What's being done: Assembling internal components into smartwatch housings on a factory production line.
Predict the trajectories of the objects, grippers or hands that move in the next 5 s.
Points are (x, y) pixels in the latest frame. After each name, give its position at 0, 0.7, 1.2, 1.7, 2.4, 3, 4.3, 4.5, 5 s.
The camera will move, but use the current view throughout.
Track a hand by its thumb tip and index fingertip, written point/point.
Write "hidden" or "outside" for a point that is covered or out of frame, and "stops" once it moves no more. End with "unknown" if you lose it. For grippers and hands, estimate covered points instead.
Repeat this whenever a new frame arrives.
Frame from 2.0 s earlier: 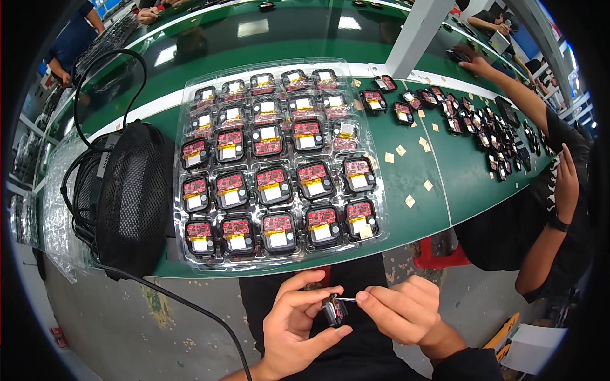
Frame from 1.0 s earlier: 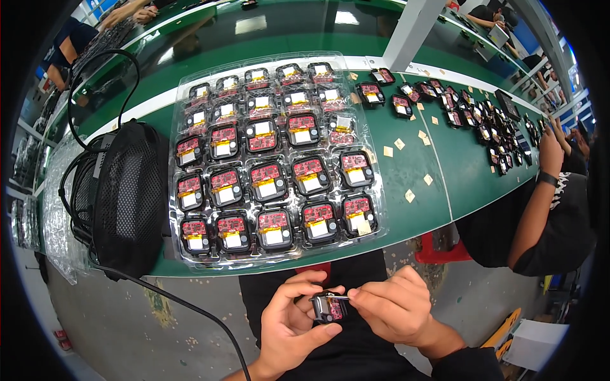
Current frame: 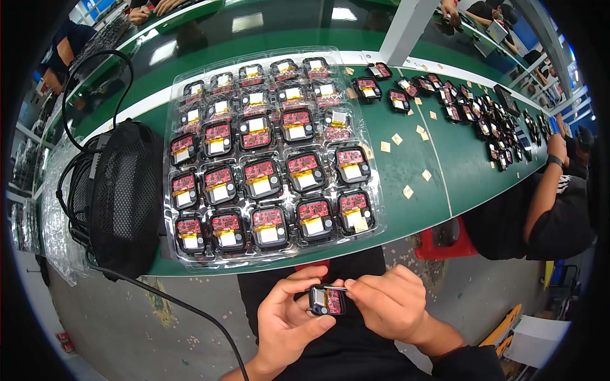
metal tweezers: (340, 289) (342, 286) (342, 285) (351, 285) (431, 180) (397, 125) hidden hidden (380, 285)
black smartwatch housing with red board: (327, 300) (328, 297) (328, 296) (324, 301) (329, 123) (320, 127) (337, 123) stops
black smartwatch housing with red board: (398, 100) (398, 100) (398, 100) (398, 100) (398, 100) (398, 100) (403, 312) (388, 309) (339, 298)
left hand: (333, 321)/(315, 281) (334, 318)/(318, 277) (334, 315)/(319, 277) (336, 324)/(314, 283) (325, 125)/(320, 102) (315, 118)/(309, 105) (386, 322)/(415, 318) (378, 331)/(372, 310) (374, 330)/(354, 256)
right hand: (351, 291)/(350, 283) (349, 291)/(350, 280) (355, 288)/(351, 279) (372, 278)/(367, 271) (429, 180)/(431, 173) (399, 134)/(402, 120) (414, 332)/(395, 320) (385, 363)/(364, 321) (347, 301)/(342, 282)

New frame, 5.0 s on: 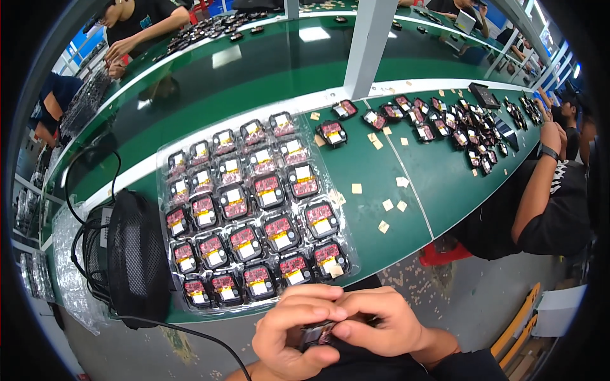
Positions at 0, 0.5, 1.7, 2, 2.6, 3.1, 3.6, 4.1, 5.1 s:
metal tweezers: (360, 317) (340, 293) (336, 300) (336, 297) stops
black smartwatch housing with red board: (317, 334) (312, 317) (316, 312) (319, 311) (315, 309) (317, 315) (317, 312) (310, 311) (312, 308)
left hand: (341, 360)/(322, 304) (315, 357)/(299, 286) (330, 344)/(304, 283) (335, 340)/(306, 278) (330, 332)/(298, 273) (333, 338)/(297, 278) (331, 339)/(296, 277) (327, 333)/(294, 275) (332, 332)/(296, 274)
right hand: (332, 333)/(326, 318) (338, 311)/(335, 278) (347, 299)/(347, 291) (339, 298)/(343, 290) (349, 297)/(339, 288) (351, 299)/(344, 292) (348, 301)/(339, 291) (350, 299)/(340, 288) (355, 300)/(342, 289)

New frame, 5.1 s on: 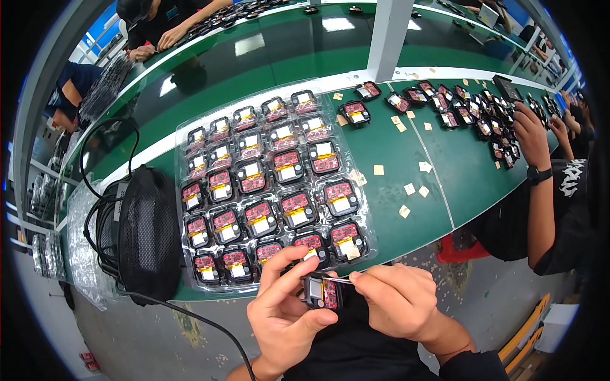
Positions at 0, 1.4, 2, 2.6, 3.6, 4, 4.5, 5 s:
left hand: (341, 318)/(309, 255) (350, 319)/(315, 268) (354, 318)/(321, 266) (354, 317)/(318, 269) (351, 324)/(319, 266) (353, 324)/(320, 265) stops
right hand: (369, 287)/(355, 273) (352, 285)/(352, 274) unknown

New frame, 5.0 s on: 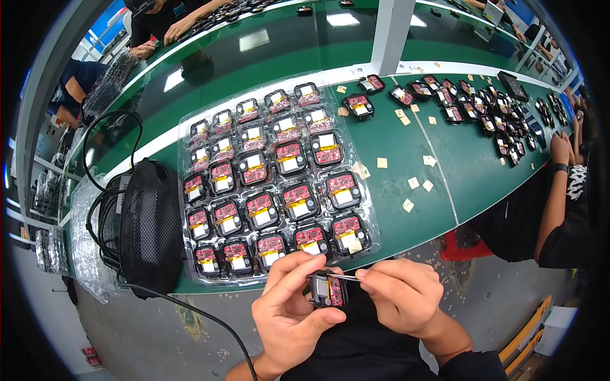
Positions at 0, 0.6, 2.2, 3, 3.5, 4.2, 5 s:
metal tweezers: (352, 278) (348, 280) (341, 281) (433, 243) (408, 185) (368, 125) hidden
black smartwatch housing with red board: (328, 290) (329, 292) (321, 296) (263, 289) (186, 153) (195, 154) (193, 156)
black smartwatch housing with red board: (358, 105) (358, 105) (358, 105) (358, 105) (358, 105) (364, 105) (409, 153)
left hand: (351, 317)/(319, 254) (351, 319)/(318, 258) (339, 327)/(310, 260) (285, 330)/(252, 255) (182, 148)/(178, 134) (198, 157)/(198, 139) (191, 157)/(190, 127)
right hand: (362, 282)/(360, 272) (359, 284)/(357, 274) (364, 283)/(352, 272) (408, 230)/(410, 219) (412, 187)/(409, 182) (364, 135)/(368, 114) (401, 163)/(409, 146)

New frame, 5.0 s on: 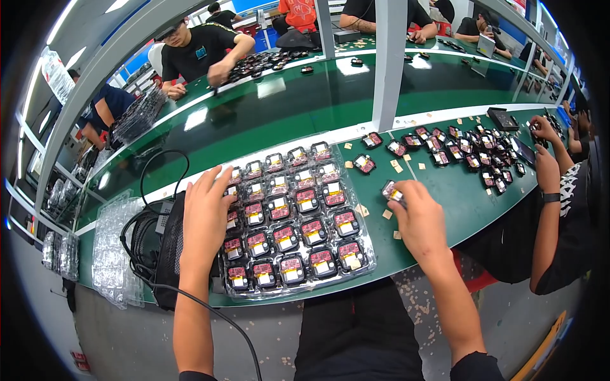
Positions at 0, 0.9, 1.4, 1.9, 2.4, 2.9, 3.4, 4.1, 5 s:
metal tweezers: hidden (366, 339) (361, 330) (356, 294) (351, 292) (349, 293) (352, 296) (380, 264) (386, 193)
black smartwatch housing with red board: (394, 193) (348, 315) (344, 296) (326, 297) (332, 296) (332, 298) (333, 304) (292, 292) (257, 187)
left hand: (227, 195)/(228, 171) (325, 333)/(349, 305) (350, 328)/(342, 295) (332, 322)/(320, 277) (336, 316)/(322, 278) (338, 321)/(325, 279) (338, 323)/(326, 282) (304, 315)/(278, 270) (257, 188)/(258, 172)
right hand: (393, 203)/(398, 189) (358, 327)/(345, 309) (359, 316)/(351, 302) (369, 302)/(351, 270) (373, 298)/(361, 283) (372, 299)/(359, 284) (362, 300)/(358, 288) (380, 265)/(378, 254) (393, 193)/(388, 175)

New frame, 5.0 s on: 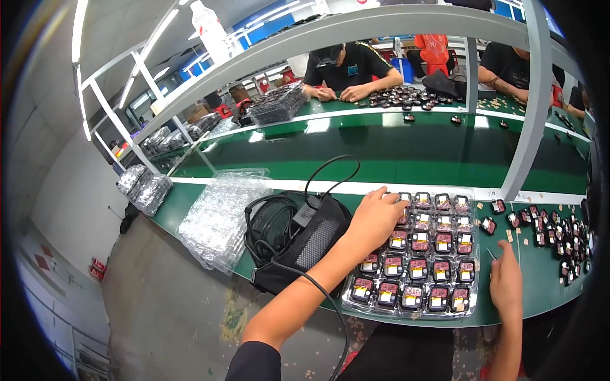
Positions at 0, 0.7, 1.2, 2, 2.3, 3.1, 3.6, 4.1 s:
metal tweezers: (495, 257) (495, 277) (461, 345) (456, 348) (441, 341) (441, 343) (440, 343) (449, 339)
black smartwatch housing with red board: (488, 226) (495, 268) (470, 324) (440, 341) (434, 341) (437, 341) (434, 341) (428, 338)
left hand: (398, 216)/(403, 202) (450, 346)/(470, 324) (430, 357)/(440, 325) (417, 351)/(430, 330) (420, 356)/(428, 329) (418, 351)/(431, 327) (418, 346)/(428, 328) (414, 350)/(421, 319)
right hand: (500, 258)/(502, 242) (492, 277)/(501, 269) (449, 346)/(473, 322) (441, 356)/(461, 334) (445, 348)/(453, 338) (448, 350)/(453, 338) (447, 350)/(451, 340) (455, 342)/(459, 336)

